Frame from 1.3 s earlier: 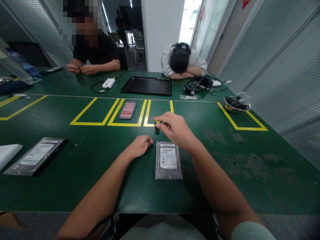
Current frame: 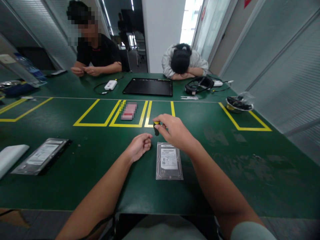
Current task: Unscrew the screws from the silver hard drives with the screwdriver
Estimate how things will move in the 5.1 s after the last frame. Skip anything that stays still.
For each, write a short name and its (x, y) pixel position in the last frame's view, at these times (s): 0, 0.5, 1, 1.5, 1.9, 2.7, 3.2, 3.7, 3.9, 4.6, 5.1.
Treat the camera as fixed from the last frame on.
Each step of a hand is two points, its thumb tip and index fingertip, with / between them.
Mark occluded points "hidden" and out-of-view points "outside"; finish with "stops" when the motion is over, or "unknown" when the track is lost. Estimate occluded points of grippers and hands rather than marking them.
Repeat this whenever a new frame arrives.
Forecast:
left hand: (151, 136)/(151, 137) (154, 139)/(150, 146) (157, 144)/(157, 143) (158, 144)/(157, 143) (158, 144)/(157, 143) (159, 145)/(157, 144) stops
right hand: (157, 126)/(153, 124) (157, 126)/(153, 124) (156, 126)/(151, 124) (159, 124)/(151, 123) (162, 123)/(152, 119) (157, 125)/(153, 123) (157, 124)/(155, 122) (158, 124)/(154, 122) (159, 124)/(153, 122) (157, 124)/(155, 123) (156, 125)/(157, 124)

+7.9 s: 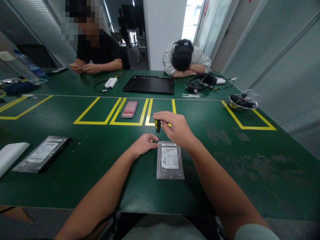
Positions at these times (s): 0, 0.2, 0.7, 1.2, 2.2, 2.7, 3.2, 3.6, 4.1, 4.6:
right hand: (162, 122)/(153, 120) (157, 123)/(155, 121) (158, 121)/(156, 120) (159, 121)/(155, 120) (159, 122)/(153, 118) (158, 122)/(157, 119) (155, 123)/(162, 122) (159, 122)/(157, 119) stops

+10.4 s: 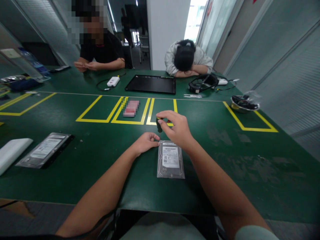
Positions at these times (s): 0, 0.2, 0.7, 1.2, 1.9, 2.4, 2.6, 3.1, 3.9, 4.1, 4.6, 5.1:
black and yellow screwdriver: (159, 127) (160, 127) (160, 127) (160, 127) (163, 122) (177, 131) (175, 144) (188, 163) (188, 167) (187, 166) (185, 166) (184, 166)
left hand: (162, 144)/(159, 141) (162, 144)/(159, 141) (162, 144)/(159, 141) (162, 144)/(159, 141) (161, 142)/(157, 140) (150, 140)/(153, 139) (151, 142)/(154, 138) (153, 136)/(156, 136) (150, 134)/(151, 131) (149, 134)/(150, 131) (151, 131)/(149, 136) (156, 132)/(156, 130)
right hand: (161, 121)/(156, 119) (160, 121)/(157, 118) (160, 121)/(158, 118) (159, 122)/(157, 119) (162, 120)/(162, 116) (174, 135)/(166, 125) (178, 148)/(170, 142) (179, 173)/(176, 160) (181, 183)/(174, 161) (179, 182)/(173, 161) (177, 182)/(172, 161) (175, 182)/(170, 161)

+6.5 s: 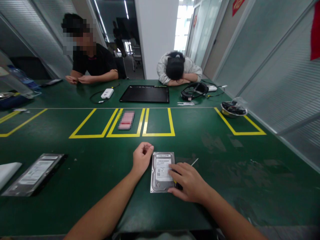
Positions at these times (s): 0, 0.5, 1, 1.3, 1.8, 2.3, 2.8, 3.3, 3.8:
left hand: (153, 147)/(151, 148) (154, 147)/(153, 147) (154, 147)/(152, 147) (157, 151)/(157, 152) (164, 155)/(165, 156) (165, 154)/(168, 155) (167, 152)/(169, 153) (167, 148)/(169, 149) (168, 148)/(171, 150)
right hand: (170, 192)/(168, 174) (170, 201)/(165, 172) (169, 200)/(165, 172) (169, 199)/(165, 173) (167, 200)/(164, 173) (166, 200)/(162, 173) (169, 199)/(162, 173) (169, 191)/(163, 170) (169, 189)/(163, 168)

